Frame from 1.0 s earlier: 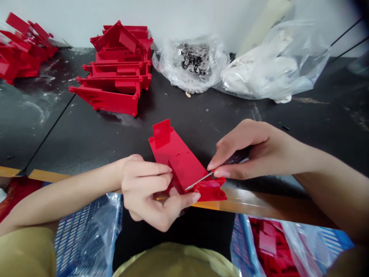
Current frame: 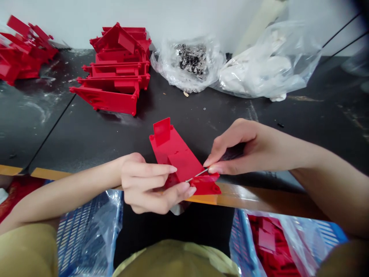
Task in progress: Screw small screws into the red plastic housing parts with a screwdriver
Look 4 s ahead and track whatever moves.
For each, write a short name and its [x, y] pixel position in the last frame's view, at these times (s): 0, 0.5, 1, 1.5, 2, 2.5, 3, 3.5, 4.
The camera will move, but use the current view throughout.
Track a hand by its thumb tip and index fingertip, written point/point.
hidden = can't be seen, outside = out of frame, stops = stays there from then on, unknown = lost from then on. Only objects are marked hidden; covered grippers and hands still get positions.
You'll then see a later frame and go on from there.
red plastic housing part: [181, 160] [177, 154] [177, 151] [172, 151] [172, 148] [174, 155] [174, 156] [176, 157] [176, 157]
small purple-handled screwdriver: [225, 158] [206, 168] [243, 136] [225, 161] [207, 166] [200, 175] stops
left hand: [182, 180]/[184, 197] [181, 181]/[184, 203] [181, 178]/[177, 194] [165, 188]/[177, 191] [178, 170]/[185, 148] [180, 174]/[184, 154] [182, 176]/[184, 153] [182, 177]/[180, 152] [179, 175]/[181, 154]
right hand: [214, 175]/[210, 174] [203, 173]/[214, 173] [234, 146]/[229, 143] [215, 172]/[206, 169] [199, 169]/[197, 170] [208, 174]/[199, 175] [202, 175]/[198, 175] [201, 174]/[197, 175] [205, 175]/[197, 174]

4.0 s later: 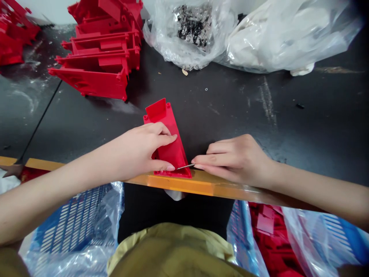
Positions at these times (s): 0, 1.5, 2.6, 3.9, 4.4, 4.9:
red plastic housing part: [170, 146] [174, 144] [160, 140] stops
small purple-handled screwdriver: [192, 165] [198, 163] [158, 179] [169, 163] [168, 160] [166, 157]
left hand: [172, 165]/[175, 142] [176, 163]/[173, 139] [166, 184]/[172, 163] [162, 174]/[176, 166] [167, 174]/[177, 164] [164, 174]/[176, 165]
right hand: [201, 165]/[192, 164] [191, 162]/[196, 173] unknown

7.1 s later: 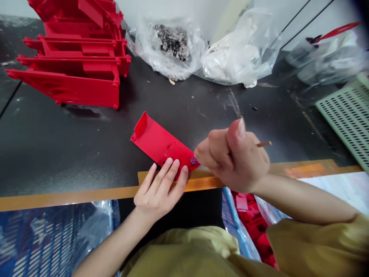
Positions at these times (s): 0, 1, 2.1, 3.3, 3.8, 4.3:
red plastic housing part: [164, 145] [163, 145] [160, 146] [166, 152] [183, 178] [214, 262]
small purple-handled screwdriver: [195, 160] hidden [192, 189] [224, 166] [242, 211] hidden
left hand: [174, 177]/[186, 167] [177, 177]/[185, 169] [175, 179]/[179, 174] [169, 181]/[185, 167] [182, 204]/[188, 202] outside
right hand: [233, 118]/[234, 169] [184, 157]/[208, 181] [210, 123]/[221, 176] [204, 174]/[195, 160] [213, 218]/[208, 211] outside

